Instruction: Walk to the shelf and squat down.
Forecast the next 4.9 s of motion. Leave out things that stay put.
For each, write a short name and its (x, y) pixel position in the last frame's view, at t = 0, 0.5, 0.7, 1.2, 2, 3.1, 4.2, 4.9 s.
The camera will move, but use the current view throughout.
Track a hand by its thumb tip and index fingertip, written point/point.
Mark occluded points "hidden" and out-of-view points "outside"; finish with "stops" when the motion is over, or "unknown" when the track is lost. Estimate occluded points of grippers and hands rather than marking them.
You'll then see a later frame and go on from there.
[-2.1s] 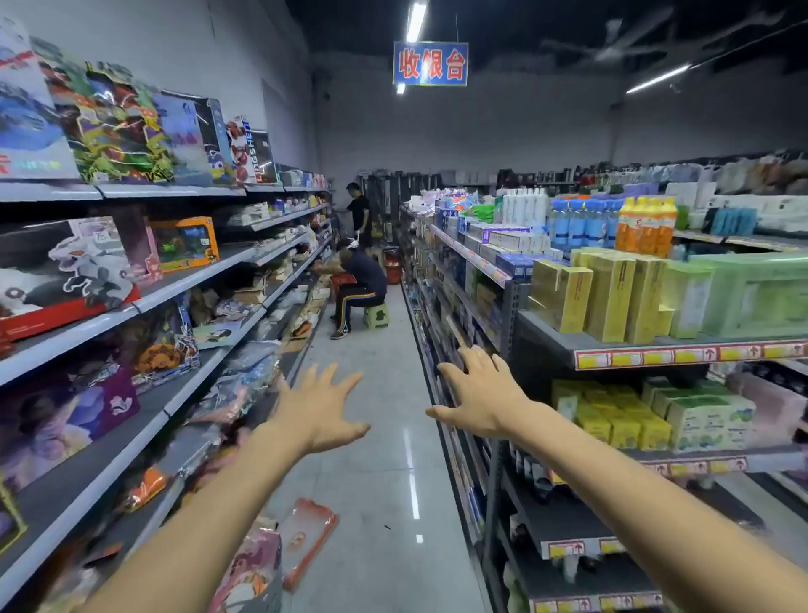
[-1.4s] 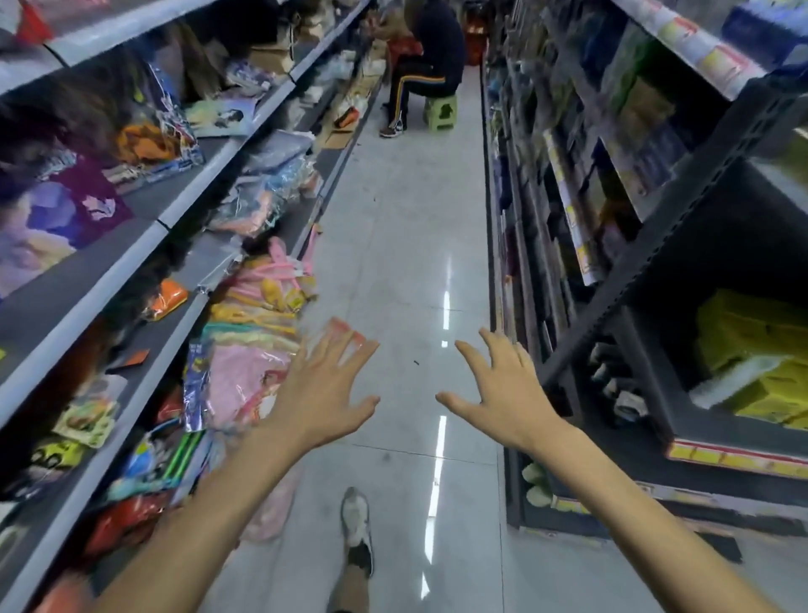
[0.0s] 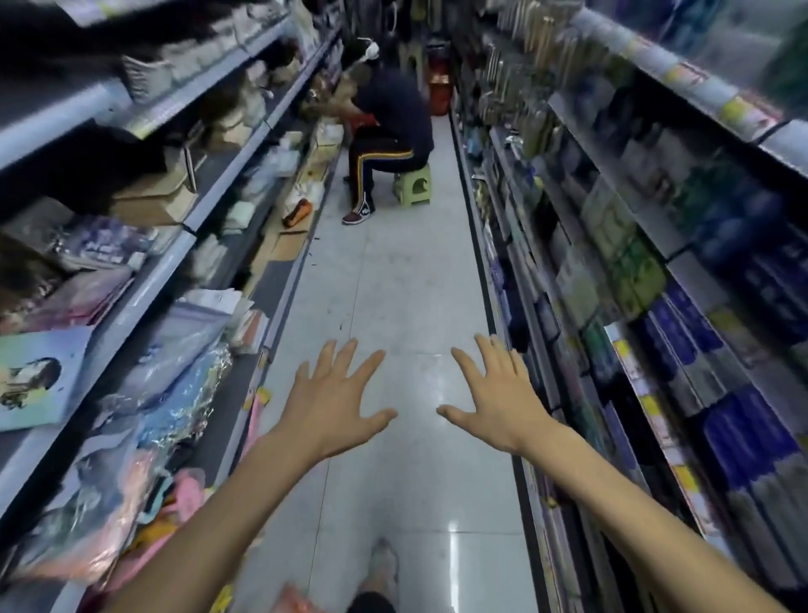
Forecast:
left hand: (394, 405)/(379, 344) (401, 200)/(392, 174) (408, 167)/(401, 146) (428, 115)/(424, 102) (427, 63)/(425, 58) (441, 40)/(439, 35) (428, 14)/(421, 14) (417, 10)/(414, 10)
right hand: (438, 400)/(458, 341) (438, 201)/(451, 172) (443, 170)/(457, 150) (457, 119)/(467, 105) (445, 66)/(454, 66) (450, 43)/(455, 37) (434, 20)/(438, 18) (425, 8)/(430, 12)

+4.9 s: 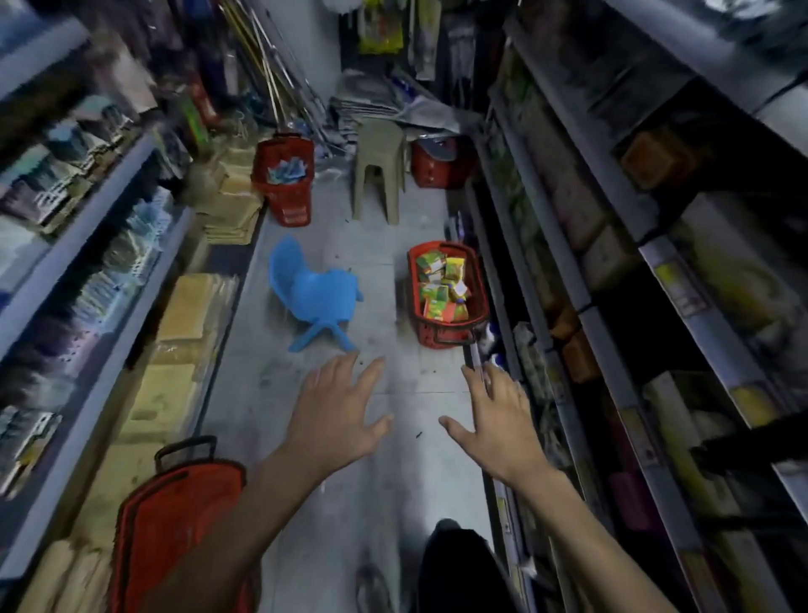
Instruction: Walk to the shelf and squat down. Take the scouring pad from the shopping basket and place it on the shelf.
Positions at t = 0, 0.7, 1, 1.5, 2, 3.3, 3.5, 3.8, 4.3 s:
left hand: (388, 420)/(375, 368) (434, 202)/(441, 185) (442, 178)/(452, 174) (442, 151)/(462, 150) (426, 174)/(443, 180) (427, 264)/(444, 258) (420, 250)/(438, 243) (417, 244)/(434, 237) (438, 267)/(455, 263)
right hand: (443, 412)/(467, 368) (458, 221)/(484, 214) (458, 209)/(484, 211) (455, 167)/(480, 181) (437, 195)/(457, 210) (425, 271)/(434, 277) (422, 264)/(433, 266) (420, 261)/(435, 260) (447, 273)/(454, 279)

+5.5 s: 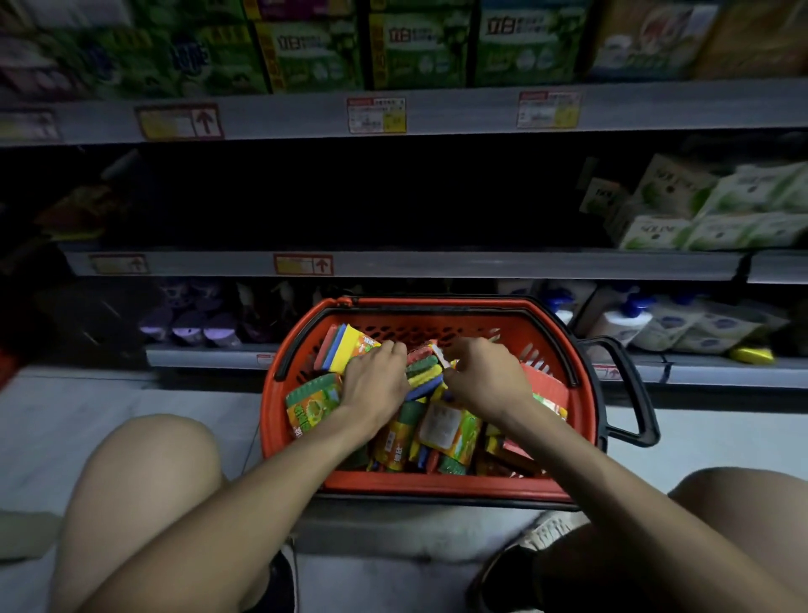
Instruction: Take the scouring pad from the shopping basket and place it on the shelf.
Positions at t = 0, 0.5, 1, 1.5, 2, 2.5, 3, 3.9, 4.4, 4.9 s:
red-topped scouring pad pack: (422, 370) (408, 364) (410, 329) (405, 320) (375, 310) (357, 325) (369, 331) (376, 312) (303, 289) (150, 276)
red-topped scouring pad pack: (539, 407) (539, 407) (539, 407) (539, 407) (539, 407) (539, 407) (539, 407) (488, 334) (398, 320) (202, 344)
left hand: (399, 368)/(400, 360) (381, 365)/(380, 363) (381, 320)/(384, 323) (384, 331)/(379, 340) (361, 308)/(360, 305) (356, 329)/(360, 322) (366, 335)/(370, 326) (371, 317)/(369, 311) (297, 295)/(303, 294) (146, 284)/(153, 288)
right hand: (450, 370)/(446, 352) (438, 356)/(437, 345) (438, 304)/(440, 330) (413, 319)/(423, 335) (386, 337)/(399, 319) (484, 388)/(436, 357) (548, 401)/(511, 341) (490, 338)/(497, 307) (397, 311)/(403, 276) (192, 336)/(179, 268)

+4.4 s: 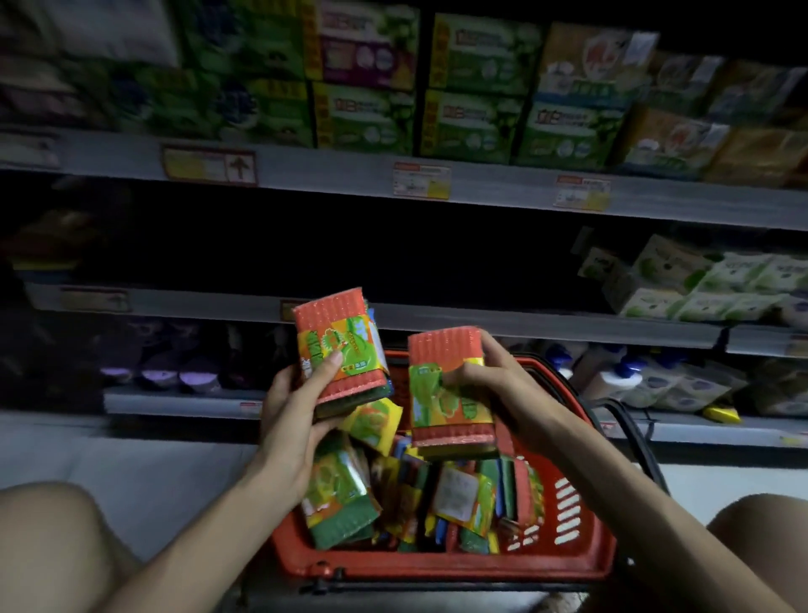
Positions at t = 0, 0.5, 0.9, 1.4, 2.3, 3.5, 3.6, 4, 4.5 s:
red-topped scouring pad pack: (341, 350) (178, 330) (115, 286) (100, 243) stops
red-topped scouring pad pack: (449, 392) (229, 423) (101, 404) (63, 346) (63, 316) (63, 312) (63, 313) (86, 314) (119, 301)
left hand: (340, 360)/(335, 353) (167, 340)/(167, 342) (64, 299)/(71, 309) (45, 265)/(63, 259) (60, 264)/(65, 258) (59, 289)/(62, 271) (58, 288)/(59, 269) (53, 288)/(58, 267) (107, 316)/(123, 301)
right hand: (449, 383)/(446, 342) (233, 410)/(214, 326) (111, 387)/(128, 303) (89, 332)/(103, 268) (78, 307)/(91, 284) (81, 309)/(96, 283) (84, 309)/(94, 283) (110, 309)/(122, 275) (137, 297)/(168, 263)

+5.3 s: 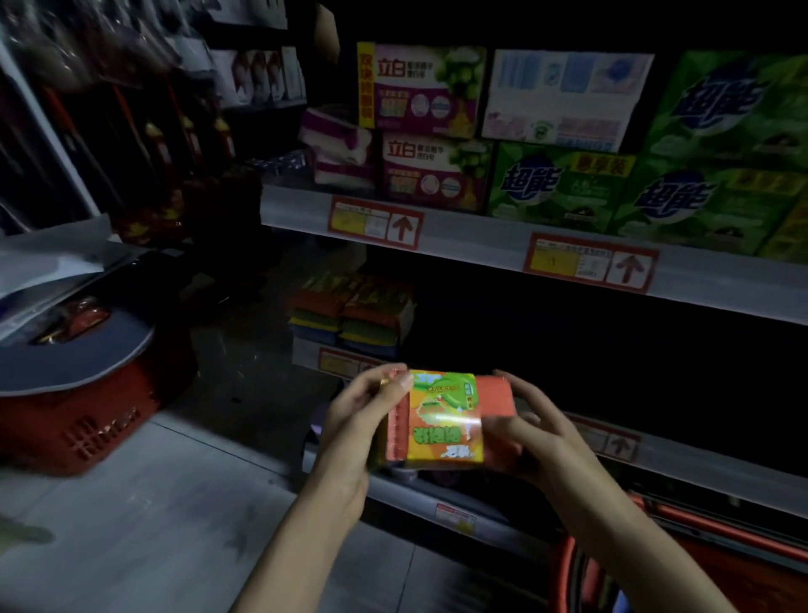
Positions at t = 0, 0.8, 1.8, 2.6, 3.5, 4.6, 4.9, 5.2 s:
red-topped scouring pad pack: (444, 418) (444, 363) (438, 323) (432, 327) stops
left hand: (416, 382)/(408, 374) (434, 410)/(422, 377) (407, 368)/(405, 335) (399, 361)/(391, 337) (408, 361)/(395, 345) (393, 364)/(396, 348) stops
right hand: (478, 427)/(486, 374) (478, 386)/(480, 382) (461, 359)/(457, 362) (463, 372)/(462, 356) (434, 357)/(446, 349) (450, 366)/(447, 369) (449, 362)/(443, 368) (457, 361)/(451, 370)

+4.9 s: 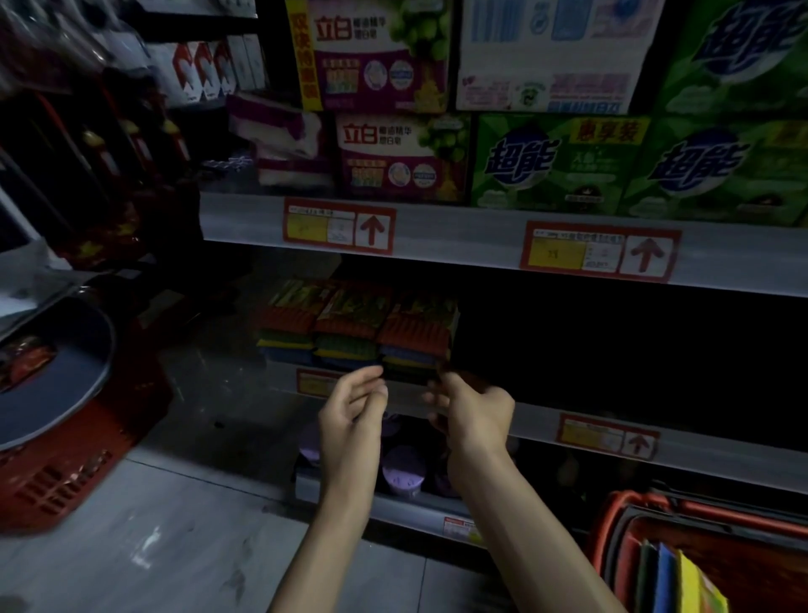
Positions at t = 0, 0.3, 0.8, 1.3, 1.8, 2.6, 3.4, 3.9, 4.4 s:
left hand: (380, 387)/(381, 367) (377, 385)/(381, 366) (380, 386)/(383, 365) (422, 406)/(420, 378) outside/(755, 604) outside outside outside outside
right hand: (443, 372)/(438, 380) (453, 371)/(447, 382) (452, 372)/(445, 378) (479, 389)/(487, 381) outside outside outside outside outside

